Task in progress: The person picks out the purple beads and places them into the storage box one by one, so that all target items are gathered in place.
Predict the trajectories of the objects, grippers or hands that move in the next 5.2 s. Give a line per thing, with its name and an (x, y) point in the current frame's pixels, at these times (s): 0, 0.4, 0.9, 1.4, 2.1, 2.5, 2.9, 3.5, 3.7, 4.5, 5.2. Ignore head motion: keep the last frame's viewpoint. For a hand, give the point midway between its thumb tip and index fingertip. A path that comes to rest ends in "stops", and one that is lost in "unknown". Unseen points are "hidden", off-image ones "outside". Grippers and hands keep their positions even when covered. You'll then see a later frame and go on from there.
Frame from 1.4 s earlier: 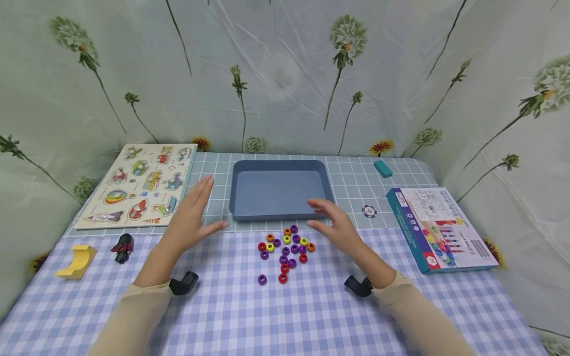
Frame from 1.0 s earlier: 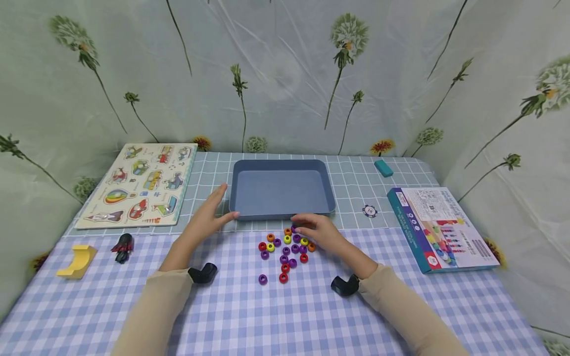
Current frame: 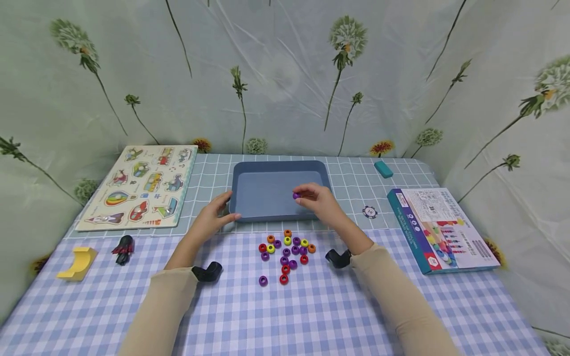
purple bead: (297, 240) (297, 240) (297, 240) (297, 240) (296, 240) (300, 196) (301, 198) hidden hidden (302, 202) (302, 202)
purple bead: (295, 250) (295, 250) (295, 250) (295, 250) (295, 250) (295, 250) (295, 250) (295, 250) (295, 250) (294, 248) (296, 193)
right hand: (292, 198) (293, 191) (294, 190) (290, 217) (292, 239) (298, 198) (298, 198) (296, 197) (294, 213) (288, 250) (292, 194)

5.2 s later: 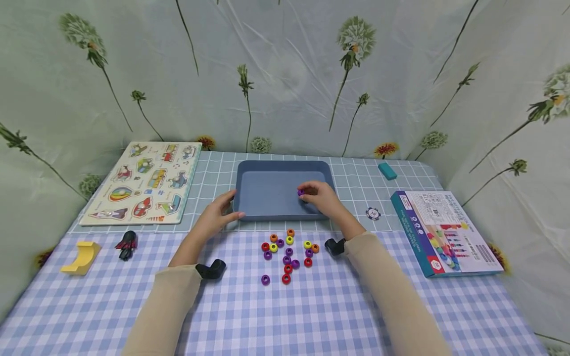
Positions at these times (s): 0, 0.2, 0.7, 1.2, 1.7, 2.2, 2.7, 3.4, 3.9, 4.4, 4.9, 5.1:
purple bead: (309, 253) (309, 253) (309, 253) (309, 253) (308, 253) (308, 249) (311, 200) (307, 194) stops
purple bead: (289, 251) (289, 251) (289, 251) (289, 251) (289, 251) (289, 251) (289, 251) (289, 251) (289, 251) (289, 251) (292, 236) (298, 212)
right hand: (296, 194) (295, 197) (295, 195) (303, 240) (305, 255) (304, 252) (306, 202) (303, 192) (292, 218) (286, 253) (288, 238) (295, 214)

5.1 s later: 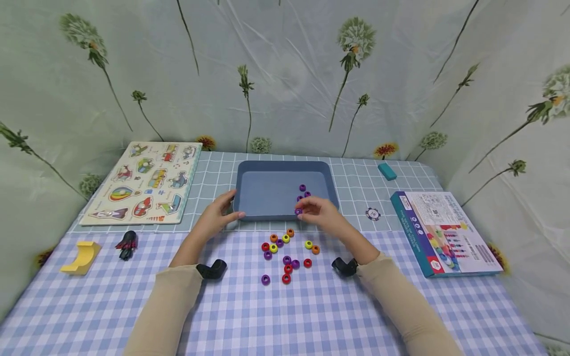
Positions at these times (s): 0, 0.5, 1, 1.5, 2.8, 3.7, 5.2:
purple bead: (298, 212) (305, 196) (307, 198) stops
purple bead: (280, 243) (280, 243) (280, 243) (280, 243) (294, 201) (304, 195) (306, 193)
purple bead: (296, 264) (296, 264) (296, 264) (296, 264) (296, 264) (296, 264) (295, 251)
right hand: (295, 214) (301, 195) (300, 194) (283, 223) (290, 203) (299, 191) (292, 254)

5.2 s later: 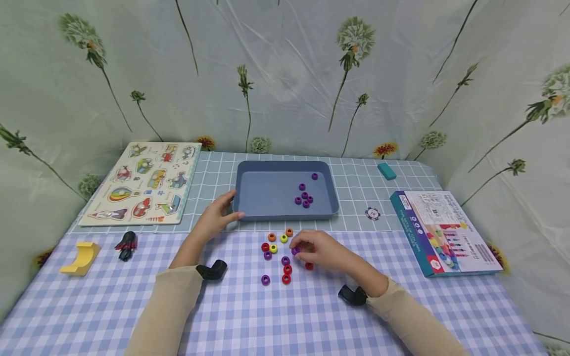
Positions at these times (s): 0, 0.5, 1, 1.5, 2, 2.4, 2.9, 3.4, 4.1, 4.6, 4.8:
purple bead: (295, 251) (305, 196) stops
purple bead: (285, 260) (285, 260) (285, 260) (285, 260) (285, 260) (286, 261) (292, 213) (300, 193) stops
right hand: (291, 254) (300, 197) (299, 199) (293, 212) (282, 261) (281, 265) (289, 215) (296, 192) (287, 200) (268, 251) (264, 257)

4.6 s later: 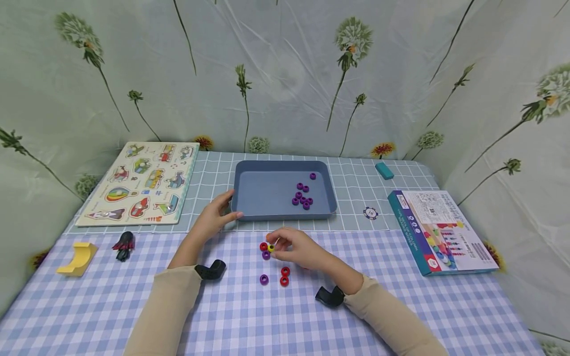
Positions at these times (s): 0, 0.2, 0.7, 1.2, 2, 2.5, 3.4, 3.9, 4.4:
purple bead: (266, 255) (266, 255) (266, 255) (275, 224) (295, 193) stops
purple bead: (264, 279) (264, 279) (264, 279) (264, 279) (264, 279) (264, 279) (263, 279) (273, 239) (299, 191)
right hand: (267, 250) (263, 256) (260, 258) (271, 227) (290, 194) (286, 202) (258, 284) (268, 242) (295, 193)

